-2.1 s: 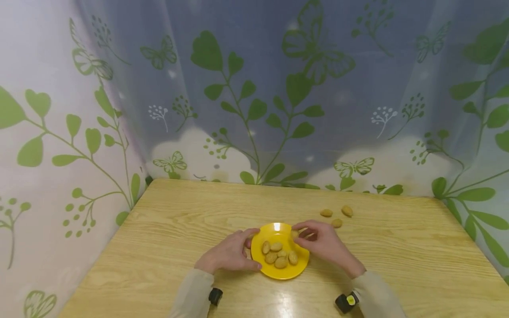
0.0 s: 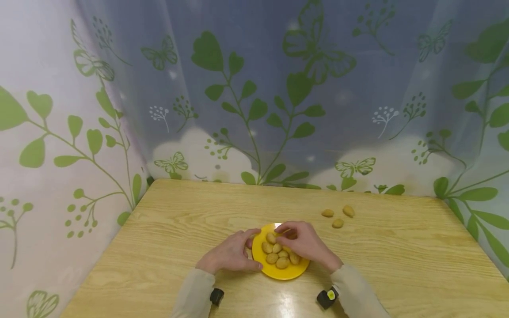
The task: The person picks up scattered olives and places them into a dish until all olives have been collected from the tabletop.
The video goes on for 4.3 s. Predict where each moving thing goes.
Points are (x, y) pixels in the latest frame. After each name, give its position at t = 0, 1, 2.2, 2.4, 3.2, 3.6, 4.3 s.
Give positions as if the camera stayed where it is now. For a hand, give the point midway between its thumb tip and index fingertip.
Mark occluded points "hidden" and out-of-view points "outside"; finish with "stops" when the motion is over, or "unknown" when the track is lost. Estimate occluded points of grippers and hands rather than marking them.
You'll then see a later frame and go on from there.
right hand: (274, 233) (295, 230) (327, 224) (329, 223) stops

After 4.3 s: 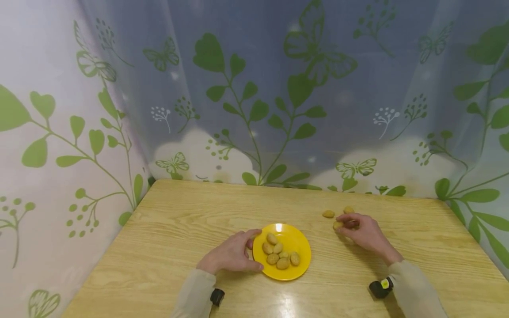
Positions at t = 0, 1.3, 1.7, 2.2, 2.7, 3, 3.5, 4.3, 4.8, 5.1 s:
yellow-green olive: (338, 225) (337, 229) (332, 233) (324, 236) (313, 239) (307, 240) (303, 241) (291, 245) stops
right hand: (332, 222) (332, 226) (329, 229) (320, 232) (312, 234) (306, 236) (300, 237) (289, 241) stops

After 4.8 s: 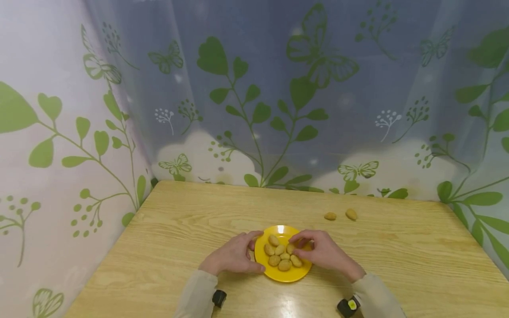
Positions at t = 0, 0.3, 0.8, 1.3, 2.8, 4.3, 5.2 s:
right hand: (290, 243) (292, 241) (297, 237) (311, 228) (344, 208) (343, 211) (343, 216)

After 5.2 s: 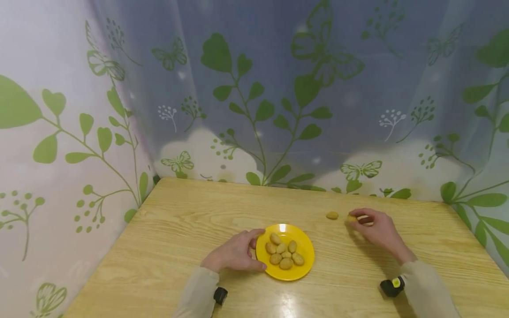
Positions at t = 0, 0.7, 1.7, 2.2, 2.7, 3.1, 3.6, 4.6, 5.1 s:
yellow-green olive: (352, 219) (342, 229) (319, 234) (308, 233) (301, 232) (295, 231) (287, 233) (283, 238) (283, 238)
right hand: (345, 216) (337, 225) (315, 231) (304, 230) (297, 229) (292, 229) (284, 229) stops

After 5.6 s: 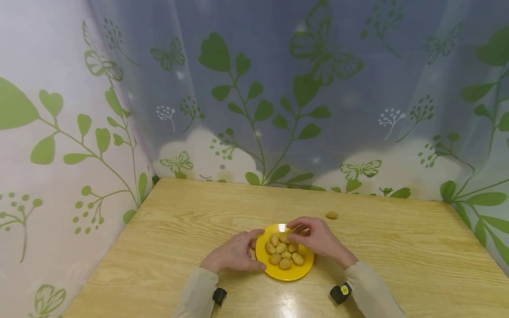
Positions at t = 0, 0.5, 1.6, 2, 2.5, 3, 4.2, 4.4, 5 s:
yellow-green olive: (332, 215) (332, 215) (332, 215) (332, 215) (331, 215) (331, 215) (330, 218) (330, 220) (328, 227)
right hand: (286, 229) (299, 223) (322, 216) (327, 213) (329, 211) (327, 212) (329, 215) (329, 217) (327, 223)

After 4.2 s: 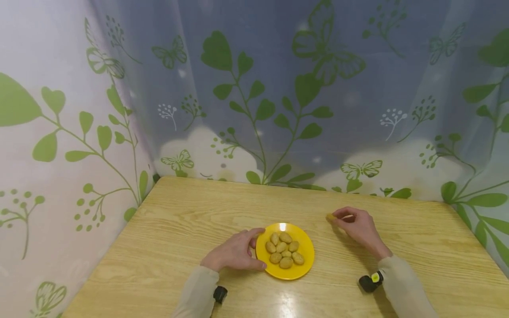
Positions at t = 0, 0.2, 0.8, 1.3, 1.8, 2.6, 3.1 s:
yellow-green olive: (331, 217) (331, 219) (329, 227) (325, 232) (320, 237) (307, 244) (302, 249)
right hand: (329, 215) (329, 217) (328, 223) (324, 228) (320, 234) (310, 241) (304, 245)

